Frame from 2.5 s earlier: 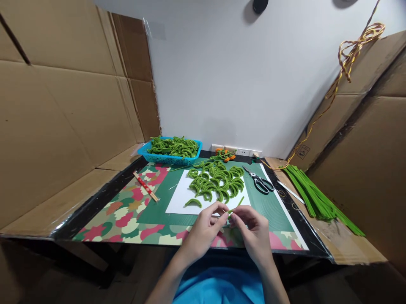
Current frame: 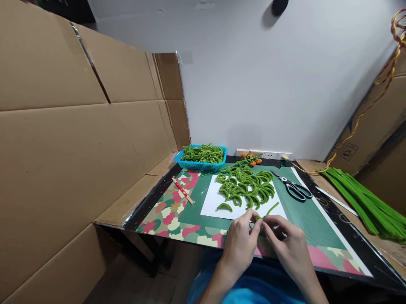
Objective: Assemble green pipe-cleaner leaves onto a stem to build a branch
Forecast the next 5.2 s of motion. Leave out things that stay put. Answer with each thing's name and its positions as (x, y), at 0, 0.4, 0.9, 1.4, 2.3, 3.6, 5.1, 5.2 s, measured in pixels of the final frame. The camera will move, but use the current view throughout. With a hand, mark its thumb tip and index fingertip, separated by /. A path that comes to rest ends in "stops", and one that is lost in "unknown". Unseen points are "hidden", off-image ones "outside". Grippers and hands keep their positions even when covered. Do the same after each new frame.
small curved green pipe-cleaner leaf: (259, 219) (260, 221) (259, 219) (258, 216) (261, 214) hidden (262, 250) (264, 256)
left hand: (261, 220)/(263, 224) (262, 220)/(262, 225) (262, 219)/(260, 224) (261, 215)/(258, 223) (261, 211)/(259, 216) (263, 240)/(266, 249) (265, 249)/(261, 258) (267, 258)/(264, 267)
right hand: (262, 222)/(261, 225) (262, 224)/(262, 229) (262, 226)/(260, 228) (263, 225)/(259, 227) (266, 221)/(262, 215) (270, 237)/(272, 252) (271, 250)/(271, 262) (268, 241)/(277, 265)

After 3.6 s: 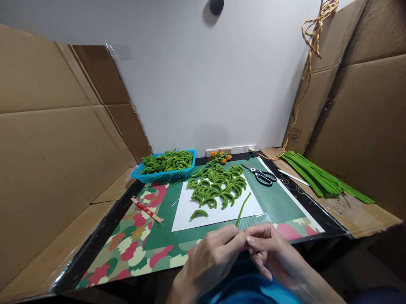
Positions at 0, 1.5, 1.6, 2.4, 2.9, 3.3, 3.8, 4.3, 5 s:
small curved green pipe-cleaner leaf: hidden (237, 256) (239, 261) (238, 271) (247, 277) (241, 272) (228, 256) (219, 245) (212, 235)
left hand: (239, 244)/(244, 252) (242, 254)/(240, 265) (245, 263)/(244, 274) (235, 268)/(234, 280) (239, 283)/(247, 302) (237, 284)/(241, 293) (229, 260)/(226, 281) (219, 254)/(223, 268) (209, 240)/(208, 251)
right hand: (244, 239)/(249, 254) (247, 253)/(249, 266) (243, 245)/(256, 265) (251, 273)/(245, 282) (249, 265)/(257, 277) (240, 263)/(250, 276) (237, 260)/(232, 270) (228, 249)/(221, 250) (219, 233)/(220, 246)

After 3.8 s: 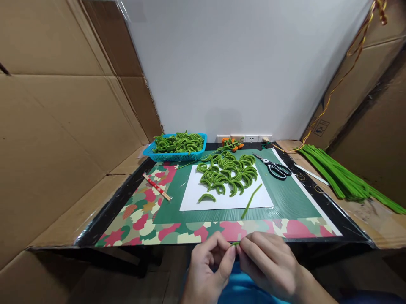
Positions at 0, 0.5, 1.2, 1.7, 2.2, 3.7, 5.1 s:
small curved green pipe-cleaner leaf: (236, 243) (227, 231) (217, 219) (222, 216) (211, 207) (206, 194) (206, 194)
green pipe cleaner: (250, 200) (250, 200) (250, 200) (250, 200) (250, 200) (239, 213) (242, 199)
left hand: (235, 245)/(229, 263) (224, 238)/(227, 251) (214, 222)/(213, 232) (218, 218)/(216, 226) (206, 209)/(208, 209) (237, 219)/(236, 220) (232, 199)/(232, 202)
right hand: (243, 247)/(238, 255) (235, 235)/(227, 234) (225, 218)/(225, 230) (229, 216)/(229, 230) (225, 217)/(227, 231) (251, 208)/(249, 214) (257, 201)/(249, 199)

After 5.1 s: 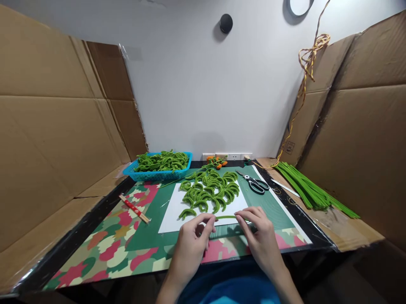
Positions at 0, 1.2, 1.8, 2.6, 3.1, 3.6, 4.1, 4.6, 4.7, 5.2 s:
green pipe cleaner: (226, 217) (241, 214) (244, 222) (248, 229) (249, 226) (251, 228) (251, 229) (253, 233) (252, 235) (223, 207)
left hand: (215, 217)/(217, 221) (235, 225)/(237, 234) (246, 236)/(245, 253) (251, 238)/(255, 258) (251, 241)/(257, 254) (253, 243)/(260, 258) (249, 242)/(254, 255) (249, 245)/(252, 259) (251, 248)/(251, 262) (221, 215)/(220, 227)
right hand: (239, 217)/(232, 216) (242, 217)/(242, 220) (250, 220)/(245, 232) (252, 214)/(247, 213) (253, 215)/(248, 213) (255, 215)/(250, 214) (254, 215)/(254, 214) (257, 215)/(255, 215) (255, 216)/(252, 216) (249, 180)/(252, 187)

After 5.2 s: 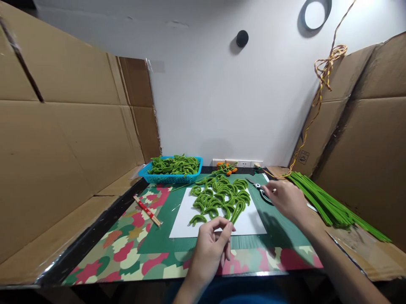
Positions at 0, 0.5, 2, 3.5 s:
green pipe cleaner: (237, 213) (234, 215) (229, 186) (231, 187)
black-handled scissors: (261, 189) (264, 190) (248, 183) (245, 183)
left hand: (235, 221)/(233, 234) (234, 222)/(233, 231) (233, 195)/(228, 204) (236, 199)/(234, 205)
right hand: (261, 187)/(265, 195) (262, 191)/(263, 186) (247, 190)/(243, 175) (248, 196)/(240, 178)

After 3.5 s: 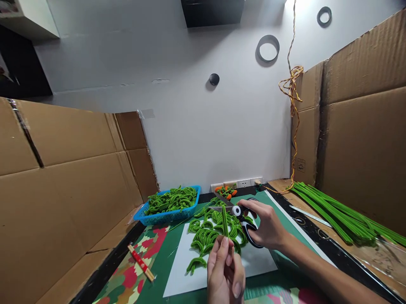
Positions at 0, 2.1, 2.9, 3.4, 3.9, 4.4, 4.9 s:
green pipe cleaner: (225, 222) (221, 229) (234, 234) (253, 241) (251, 241) (254, 242) (250, 245)
black-handled scissors: (240, 215) (235, 218) (267, 199) (268, 202) (270, 205) (261, 204) (261, 204)
left hand: (229, 238)/(231, 243) (220, 240)/(221, 260) (236, 253)/(238, 266) (256, 260)/(258, 269) (251, 257)/(255, 265) (256, 259)/(257, 271) (254, 259)/(257, 271)
right hand: (251, 227)/(237, 207) (251, 228)/(235, 207) (272, 207)/(267, 195) unknown

